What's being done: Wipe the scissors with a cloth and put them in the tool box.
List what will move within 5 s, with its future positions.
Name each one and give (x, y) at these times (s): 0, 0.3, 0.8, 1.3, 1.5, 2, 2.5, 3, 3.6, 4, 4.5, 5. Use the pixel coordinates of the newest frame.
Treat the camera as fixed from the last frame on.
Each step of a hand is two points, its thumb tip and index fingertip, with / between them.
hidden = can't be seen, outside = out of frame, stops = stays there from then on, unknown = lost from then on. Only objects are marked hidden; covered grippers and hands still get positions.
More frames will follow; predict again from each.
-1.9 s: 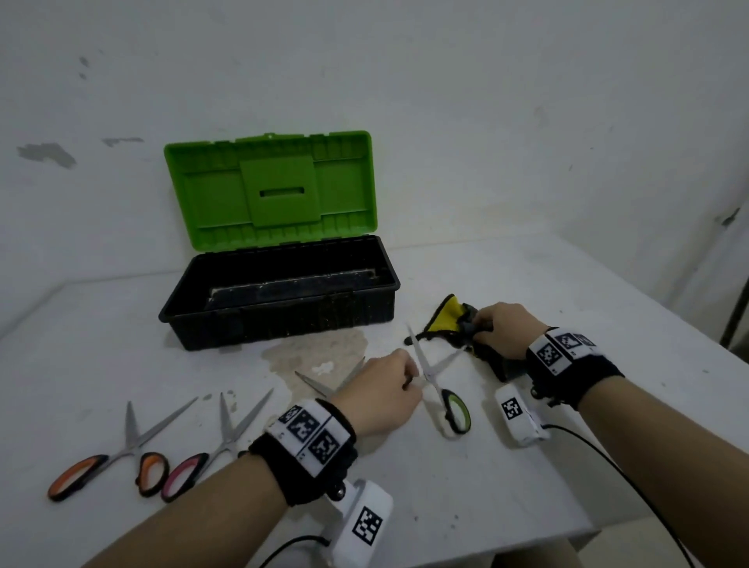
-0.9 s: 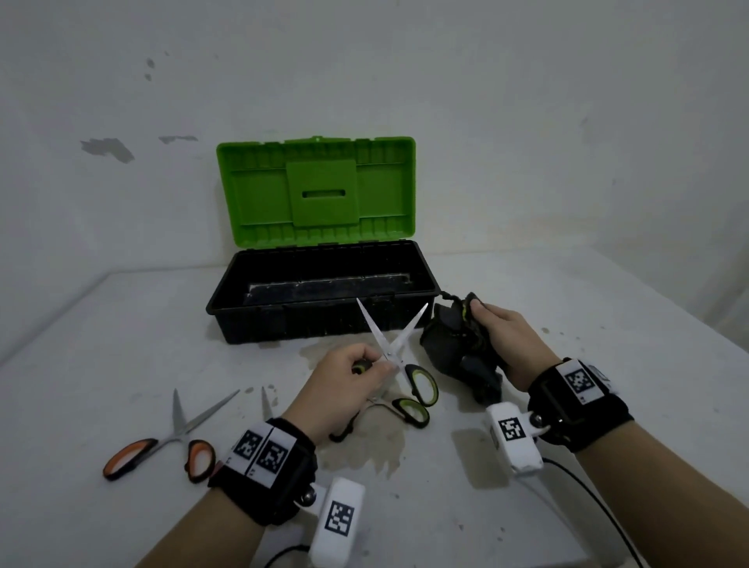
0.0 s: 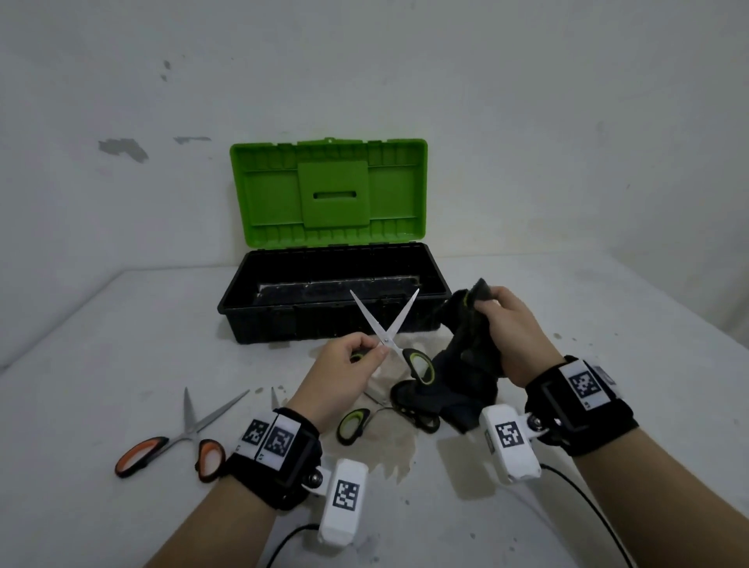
green and black handled scissors: (387, 341) (392, 340) (399, 343) (404, 346) (408, 343) (410, 345) (417, 344) (410, 344) (417, 342) (414, 341) (412, 336) (426, 335)
dark grey and yellow cloth: (462, 361) (458, 367) (447, 372) (450, 378) (446, 382) (445, 383) (449, 364) (448, 369) (448, 370) (467, 361) (447, 375) (454, 359)
left hand: (386, 342)/(389, 358) (381, 350)/(390, 360) (389, 350)/(398, 363) (392, 345)/(399, 366) (398, 347)/(401, 370) (401, 356)/(410, 373) (403, 347)/(412, 368) (394, 350)/(403, 374) (403, 346)/(414, 368) (396, 347)/(410, 367) (404, 346)/(414, 367) (408, 337)/(418, 362)
right hand: (476, 300)/(468, 297) (459, 309)/(455, 310) (435, 319)/(431, 335) (428, 326)/(427, 323) (420, 333)/(416, 333) (415, 341)/(420, 351) (435, 304)/(432, 315) (436, 318)/(427, 321) (426, 320)/(433, 329) (464, 302)/(454, 308) (422, 334)/(441, 342) (440, 302)/(442, 308)

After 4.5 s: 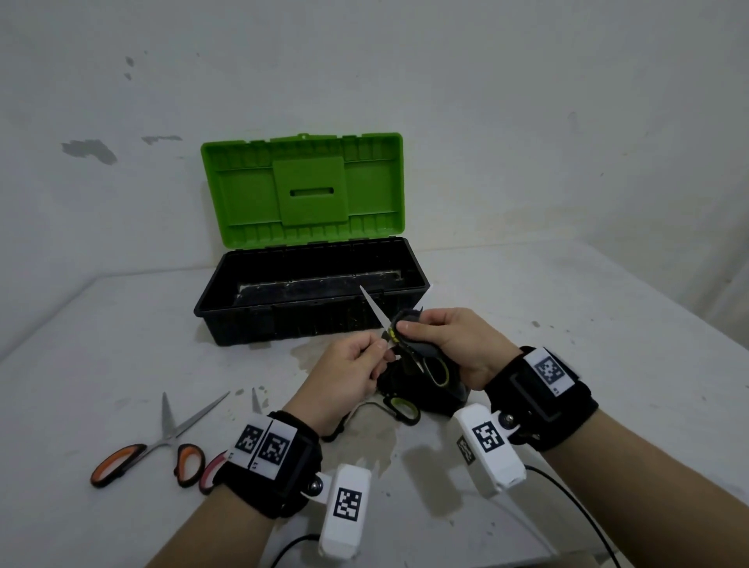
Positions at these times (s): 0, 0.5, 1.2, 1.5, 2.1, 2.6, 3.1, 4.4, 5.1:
green and black handled scissors: (390, 330) (403, 329) (384, 341) (388, 337) (380, 349) (389, 360) (393, 353) (399, 355) (412, 358)
dark grey and yellow cloth: (424, 368) (431, 351) (466, 336) (460, 334) (435, 365) (443, 362) (433, 369) (444, 368) (446, 364)
left hand: (381, 341)/(392, 362) (385, 332)/(396, 356) (361, 354)/(363, 355) (354, 341)/(367, 341) (345, 317)/(354, 333) (349, 331)/(357, 351) (355, 323)/(362, 343) (360, 326)/(366, 346) (373, 330)/(375, 351)
right hand: (399, 328)/(416, 335) (415, 295)/(418, 302) (479, 272)/(471, 276) (464, 277)/(454, 272) (412, 339)/(415, 333) (428, 328)/(435, 327) (397, 340)/(400, 338) (421, 334)/(409, 331) (420, 316)/(425, 324)

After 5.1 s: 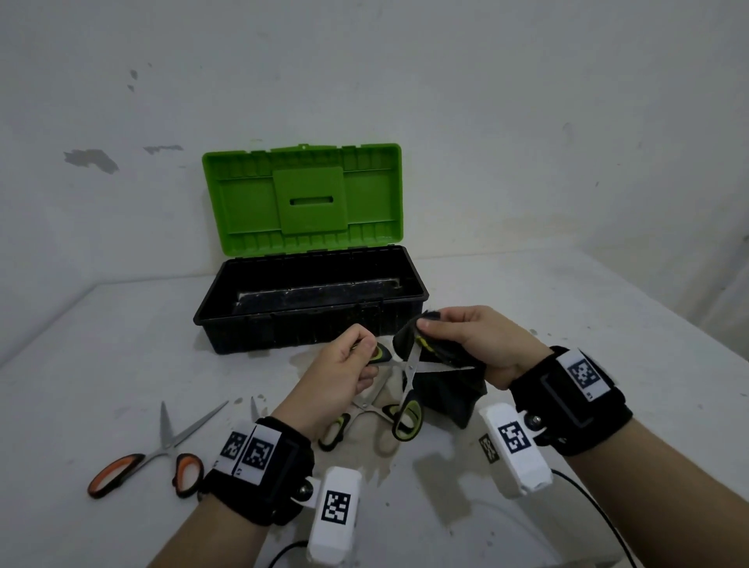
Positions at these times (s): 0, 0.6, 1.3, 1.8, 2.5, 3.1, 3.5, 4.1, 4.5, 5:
green and black handled scissors: (411, 367) (400, 360) (407, 365) (391, 361) (402, 350) (387, 338) (399, 339) (408, 338) (407, 338) (396, 340)
dark grey and yellow cloth: (445, 372) (443, 377) (447, 383) (474, 341) (422, 362) (433, 369) (440, 380) (435, 384) (439, 388) (459, 392)
left hand: (373, 339)/(374, 360) (364, 328)/(368, 348) (373, 335)/(377, 357) (350, 338)/(354, 359) (363, 327)/(370, 352) (342, 319)/(352, 339) (356, 322)/(365, 343) (367, 324)/(374, 347) (367, 323)/(374, 345) (353, 327)/(363, 346)
right hand: (419, 325)/(423, 333) (416, 343)/(412, 340) (414, 345)/(415, 351) (490, 278)/(471, 288) (395, 358)/(387, 360) (419, 357)/(405, 360) (420, 349)/(413, 349) (403, 351)/(413, 356) (406, 357)/(406, 354) (440, 337)/(446, 342)

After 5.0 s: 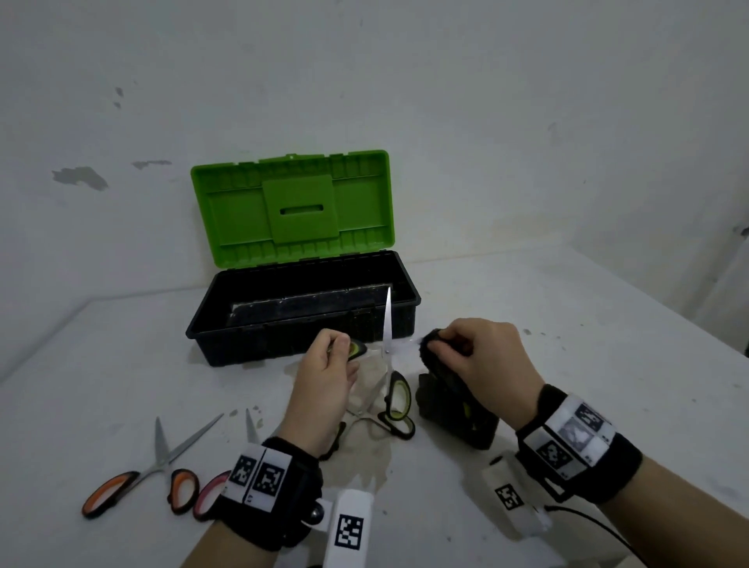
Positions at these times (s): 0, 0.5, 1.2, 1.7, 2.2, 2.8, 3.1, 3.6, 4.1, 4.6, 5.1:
green and black handled scissors: (387, 347) (376, 334) (337, 326) (344, 334) (366, 346) (377, 347) (383, 348) (385, 346) (379, 358) (390, 358) (385, 350)
dark grey and yellow cloth: (452, 396) (428, 416) (426, 413) (426, 373) (411, 382) (411, 385) (415, 384) (425, 363) (422, 373) (418, 385) (422, 377)
left hand: (345, 335)/(355, 354) (330, 334)/(340, 351) (336, 354)/(357, 357) (366, 365)/(379, 365) (390, 376)/(402, 380) (399, 376)/(417, 376) (404, 384)/(421, 392) (404, 383)/(417, 393) (341, 350)/(360, 374) (352, 351)/(369, 363) (348, 340)/(359, 365)
right hand: (432, 341)/(438, 347) (392, 371)/(401, 389) (385, 345)/(394, 371) (423, 311)/(419, 307) (392, 336)/(403, 329) (386, 335)/(390, 364) (390, 337)/(389, 357) (419, 311)/(412, 322) (411, 322)/(409, 341) (401, 339)/(400, 353) (411, 336)/(403, 340)

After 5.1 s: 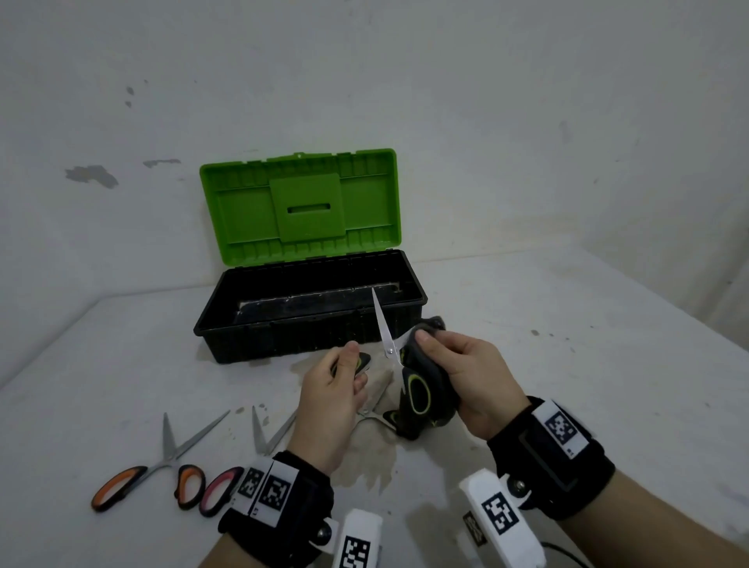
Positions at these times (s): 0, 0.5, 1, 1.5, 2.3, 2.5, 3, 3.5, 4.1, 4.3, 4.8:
green and black handled scissors: (391, 349) (398, 353) (391, 349) (399, 356) (368, 353) (360, 357) (377, 368) (381, 383) (376, 376) (381, 367) (383, 373)
dark grey and yellow cloth: (428, 377) (427, 379) (433, 378) (438, 372) (419, 395) (429, 402) (425, 389) (417, 397) (440, 367) (421, 386) (415, 394)
left hand: (354, 339)/(365, 364) (361, 345)/(370, 371) (355, 338)/(366, 369) (363, 344)/(373, 372) (327, 334)/(357, 351) (321, 330)/(342, 363) (343, 333)/(357, 368) (356, 346)/(369, 379) (341, 346)/(351, 383) (346, 336)/(356, 373) (355, 340)/(369, 367)
right hand: (417, 335)/(409, 339) (412, 332)/(411, 342) (423, 333)/(413, 338) (421, 328)/(416, 336) (411, 352)/(402, 362) (421, 355)/(410, 370) (412, 347)/(398, 352) (387, 371)/(384, 372) (432, 320)/(428, 330) (405, 346)/(405, 352) (390, 361)/(388, 366)

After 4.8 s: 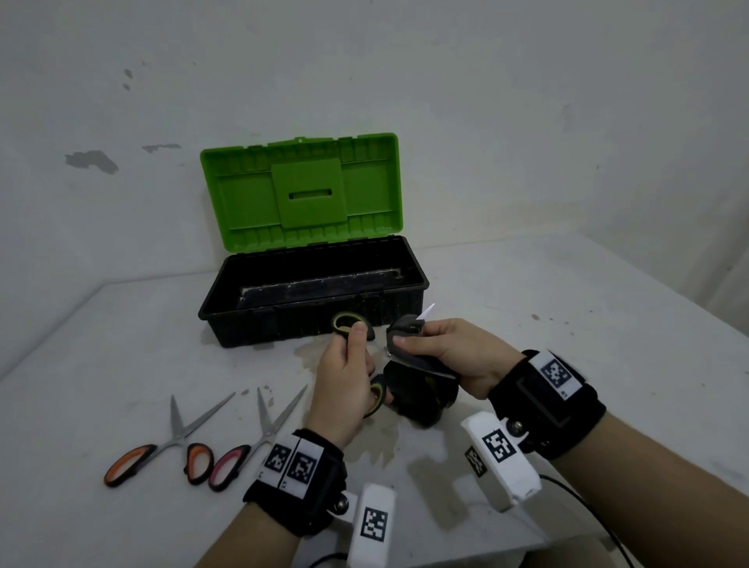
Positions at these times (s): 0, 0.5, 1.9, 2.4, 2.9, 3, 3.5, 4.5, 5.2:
green and black handled scissors: (386, 354) (390, 336) (381, 340) (382, 341) (365, 345) (367, 347) (368, 354) (374, 355) (366, 347)
dark grey and yellow cloth: (418, 375) (426, 364) (419, 358) (420, 348) (461, 337) (457, 337) (413, 389) (430, 404) (419, 406)
left hand: (359, 323)/(373, 348) (359, 305)/(375, 329) (351, 307)/(361, 338) (351, 309)/(363, 340) (336, 319)/(350, 345) (336, 320)/(352, 346) (344, 316)/(363, 345) (357, 314)/(381, 331) (339, 315)/(360, 337)
right hand: (393, 342)/(391, 348) (413, 320)/(411, 330) (393, 333)/(389, 336) (403, 307)/(396, 314) (464, 269)/(456, 271) (460, 271)/(450, 275) (374, 348)/(367, 348) (389, 341)/(394, 328) (382, 359)/(376, 344)

